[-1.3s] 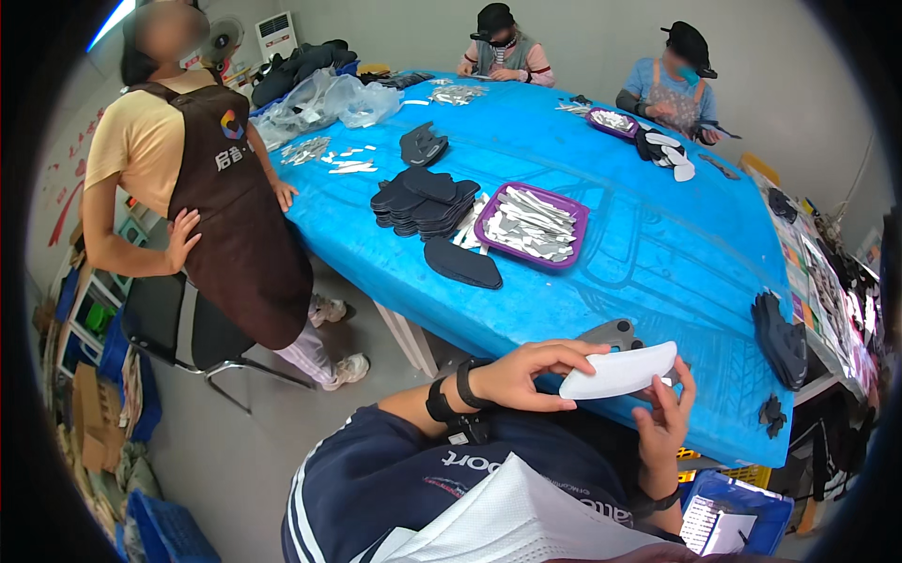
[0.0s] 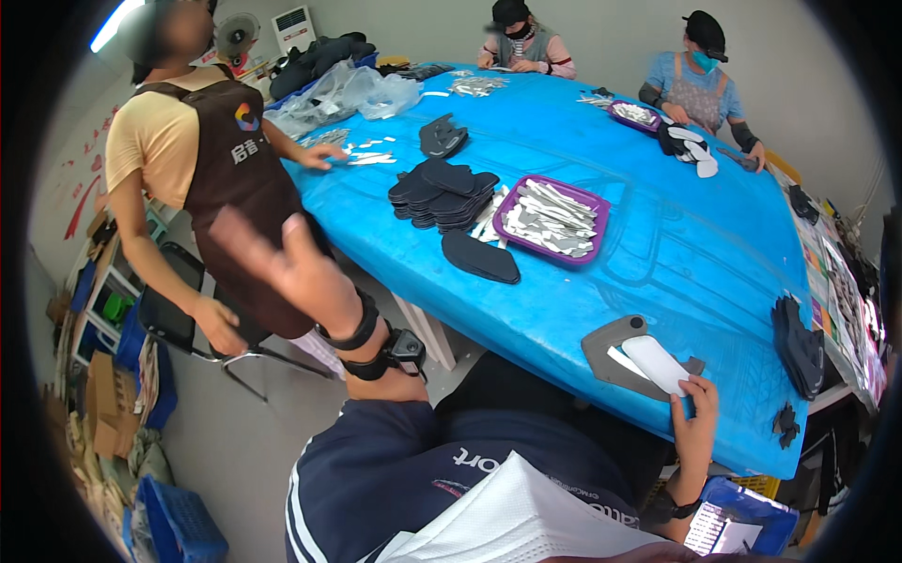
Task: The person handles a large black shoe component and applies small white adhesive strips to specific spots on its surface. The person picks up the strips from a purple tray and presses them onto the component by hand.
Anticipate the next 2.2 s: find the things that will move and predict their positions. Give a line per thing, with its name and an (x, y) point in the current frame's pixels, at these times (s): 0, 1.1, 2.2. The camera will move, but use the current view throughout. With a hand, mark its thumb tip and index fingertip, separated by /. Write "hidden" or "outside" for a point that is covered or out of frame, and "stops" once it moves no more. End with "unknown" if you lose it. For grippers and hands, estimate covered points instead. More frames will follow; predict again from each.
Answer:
left hand: (307, 232)/(243, 235) (358, 278)/(300, 243) (598, 376)/(623, 353)

